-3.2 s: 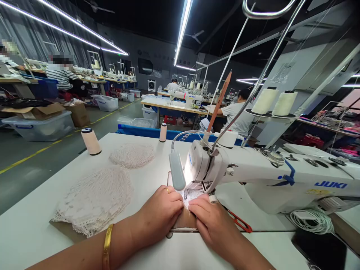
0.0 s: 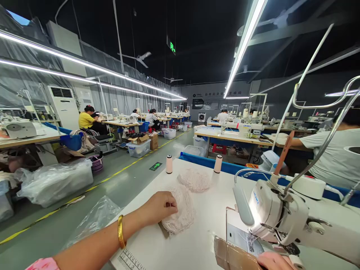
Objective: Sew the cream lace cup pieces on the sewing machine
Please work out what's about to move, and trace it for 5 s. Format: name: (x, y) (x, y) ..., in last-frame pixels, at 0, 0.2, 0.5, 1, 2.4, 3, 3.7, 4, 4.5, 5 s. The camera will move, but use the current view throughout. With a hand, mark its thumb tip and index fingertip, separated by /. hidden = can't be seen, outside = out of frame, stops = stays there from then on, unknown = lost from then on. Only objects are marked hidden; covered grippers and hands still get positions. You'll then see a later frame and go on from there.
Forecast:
cream lace cup piece: (178, 210) (216, 254) outside outside outside outside outside outside (256, 269) (258, 244)
left hand: (178, 213)/(176, 216) (214, 238)/(213, 241) (231, 249)/(226, 239) (268, 267)/(253, 261) (257, 262)/(247, 260) (251, 248)/(250, 263) (246, 253)/(254, 261) (246, 252)/(255, 260) outside (244, 235)/(250, 243)

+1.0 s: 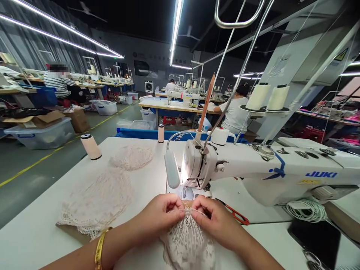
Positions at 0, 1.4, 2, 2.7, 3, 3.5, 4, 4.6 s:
cream lace cup piece: (188, 240) (186, 238) (185, 236) (188, 230) (189, 230) (183, 218) (185, 199) (185, 201)
left hand: (189, 217)/(180, 216) (185, 211)/(178, 215) (181, 204)/(180, 216) (178, 209)/(183, 211) (178, 208)/(184, 210) (180, 241)/(183, 227) (175, 198)/(179, 202) (187, 205)/(180, 214)
right hand: (189, 214)/(196, 219) (190, 205)/(190, 214) (191, 205)/(186, 209) (196, 201)/(186, 200) (196, 201)/(187, 199) (187, 224)/(186, 212) (195, 198)/(191, 205) (193, 198)/(191, 207)

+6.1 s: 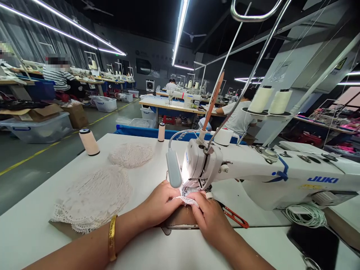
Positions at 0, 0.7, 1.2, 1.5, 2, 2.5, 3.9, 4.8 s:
cream lace cup piece: (186, 200) (187, 200) (187, 200) (187, 199) (185, 198) (185, 199) (182, 224) (185, 220)
left hand: (184, 197)/(175, 213) (183, 208)/(181, 210) (182, 202)/(180, 211) (183, 214)/(183, 223) (181, 208)/(181, 219) (176, 212)/(181, 218) (180, 210)/(175, 217) (178, 211)/(179, 217)
right hand: (195, 203)/(187, 204) (192, 199)/(188, 205) (192, 199)/(188, 206) (189, 219)/(189, 226) (192, 214)/(187, 216) (195, 211)/(188, 212) (194, 213)/(180, 210) (200, 212)/(187, 213)

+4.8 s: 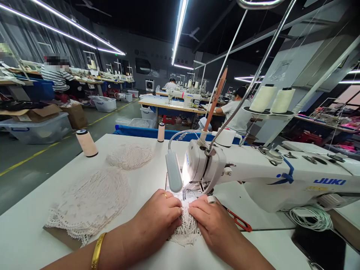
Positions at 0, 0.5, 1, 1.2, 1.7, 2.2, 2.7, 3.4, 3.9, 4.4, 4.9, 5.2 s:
cream lace cup piece: (186, 224) (186, 208) (184, 202) (184, 200) (185, 196) (179, 196) (159, 239) (172, 246) (176, 245) (178, 248) (185, 249) outside
left hand: (178, 215)/(179, 221) (176, 224)/(186, 232) (175, 220)/(179, 231) (176, 215)/(178, 225) (179, 201)/(181, 211) (173, 206)/(173, 203) (163, 207)/(164, 202) (171, 208)/(174, 214) (175, 208)/(189, 209) (175, 209)/(184, 216) (182, 216)/(185, 224) (190, 247)/(187, 254)
right hand: (201, 215)/(188, 216) (202, 217)/(188, 217) (200, 217)/(188, 220) (201, 214)/(186, 214) (200, 208)/(185, 196) (199, 211)/(184, 206) (175, 247)/(167, 248) (188, 220)/(186, 219) (189, 217)/(192, 226) (188, 222)/(185, 215) (199, 223)/(193, 225) (202, 240)/(207, 251)

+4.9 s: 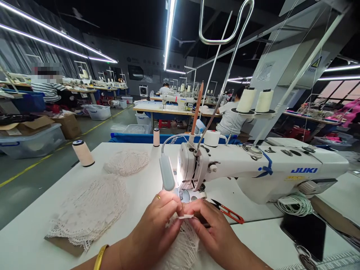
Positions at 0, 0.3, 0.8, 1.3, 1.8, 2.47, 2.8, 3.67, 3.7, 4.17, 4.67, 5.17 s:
cream lace cup piece: (181, 244) (197, 262) (196, 242) (190, 235) (188, 221) (188, 212) (187, 199) stops
left hand: (178, 214)/(181, 221) (187, 241)/(183, 249) (178, 214)/(177, 227) (177, 210)/(178, 220) (178, 207)/(181, 214) (177, 208)/(182, 213) (177, 209)/(180, 210) (177, 215)/(181, 223) (177, 215)/(181, 223) (176, 216)/(181, 218) (176, 207)/(178, 215) (176, 200)/(176, 210)
right hand: (193, 219)/(188, 221) (196, 234)/(201, 243) (189, 206)/(191, 210) (189, 210)/(183, 216) (192, 206)/(184, 207) (183, 221)/(184, 217) (190, 200)/(188, 207) (186, 225)/(184, 226) (186, 225)/(184, 226) (188, 220)/(182, 220) (189, 215)/(182, 216) (189, 210)/(181, 209)

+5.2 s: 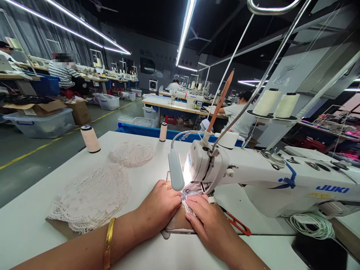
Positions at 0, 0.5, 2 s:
cream lace cup piece: (190, 202) (187, 204) (180, 212)
left hand: (179, 198)/(178, 209) (176, 191)/(178, 189) (178, 209)/(176, 218)
right hand: (191, 211)/(183, 208) (192, 212)/(185, 205) (194, 211)/(186, 216)

